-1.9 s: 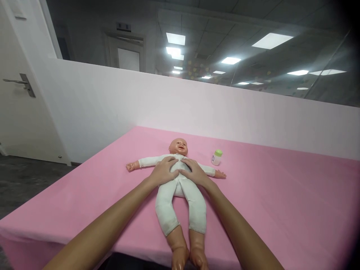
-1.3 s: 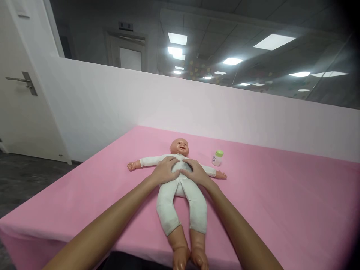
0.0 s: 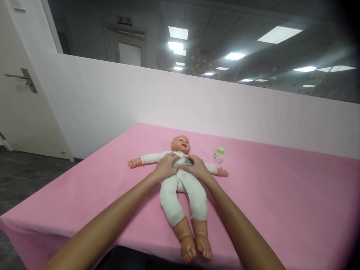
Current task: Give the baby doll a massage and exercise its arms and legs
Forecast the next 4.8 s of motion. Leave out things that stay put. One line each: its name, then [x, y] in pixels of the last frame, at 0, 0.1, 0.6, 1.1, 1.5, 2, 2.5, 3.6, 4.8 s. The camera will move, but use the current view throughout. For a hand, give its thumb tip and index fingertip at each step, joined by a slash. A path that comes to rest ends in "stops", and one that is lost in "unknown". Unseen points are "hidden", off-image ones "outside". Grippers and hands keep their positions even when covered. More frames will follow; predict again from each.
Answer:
left hand: [181, 166]/[182, 160] [181, 167]/[182, 160] [181, 167]/[182, 160] [181, 166]/[181, 161] [181, 167]/[182, 159] [181, 166]/[182, 157] [173, 158]/[176, 157] [165, 154]/[162, 154] unknown
right hand: [181, 167]/[183, 159] [181, 167]/[183, 158] [182, 167]/[183, 159] [182, 167]/[183, 161] [182, 167]/[182, 158] [183, 166]/[183, 157] [191, 160]/[189, 152] [205, 160]/[201, 156] [207, 157]/[206, 153]

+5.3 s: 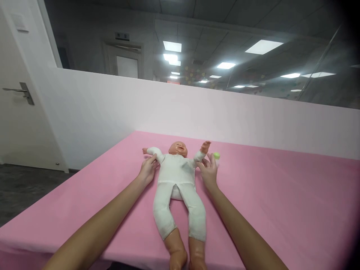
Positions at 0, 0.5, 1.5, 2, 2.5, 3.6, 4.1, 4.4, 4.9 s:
left hand: [157, 154]/[157, 155] [159, 154]/[153, 149] [162, 163]/[165, 155] [162, 163]/[165, 158] [157, 156]/[156, 153] [160, 159]/[156, 155] unknown
right hand: [198, 161]/[209, 152] [200, 160]/[203, 156] [194, 167]/[191, 161] [194, 168]/[191, 163] [198, 164]/[198, 160] [197, 164]/[198, 161] [197, 164]/[198, 163] [202, 162]/[204, 161] [200, 163]/[199, 159]

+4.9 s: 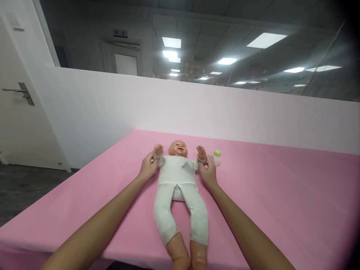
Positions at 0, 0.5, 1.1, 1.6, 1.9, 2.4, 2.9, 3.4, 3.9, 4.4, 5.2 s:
left hand: [161, 158]/[162, 153] [159, 157]/[158, 156] [160, 158]/[162, 157] [160, 160]/[163, 158] [161, 163]/[166, 155] [160, 160]/[164, 156] [160, 160]/[163, 159] [160, 157]/[161, 160] [162, 159]/[162, 153] [162, 162]/[166, 157] [162, 159]/[164, 161]
right hand: [200, 161]/[199, 157] [199, 161]/[200, 157] [199, 161]/[198, 160] [198, 161]/[199, 161] [196, 165]/[194, 161] [197, 163]/[197, 160] [197, 162]/[197, 161] [198, 161]/[198, 159] [197, 161]/[199, 161] [196, 165]/[193, 161] [197, 163]/[196, 159]

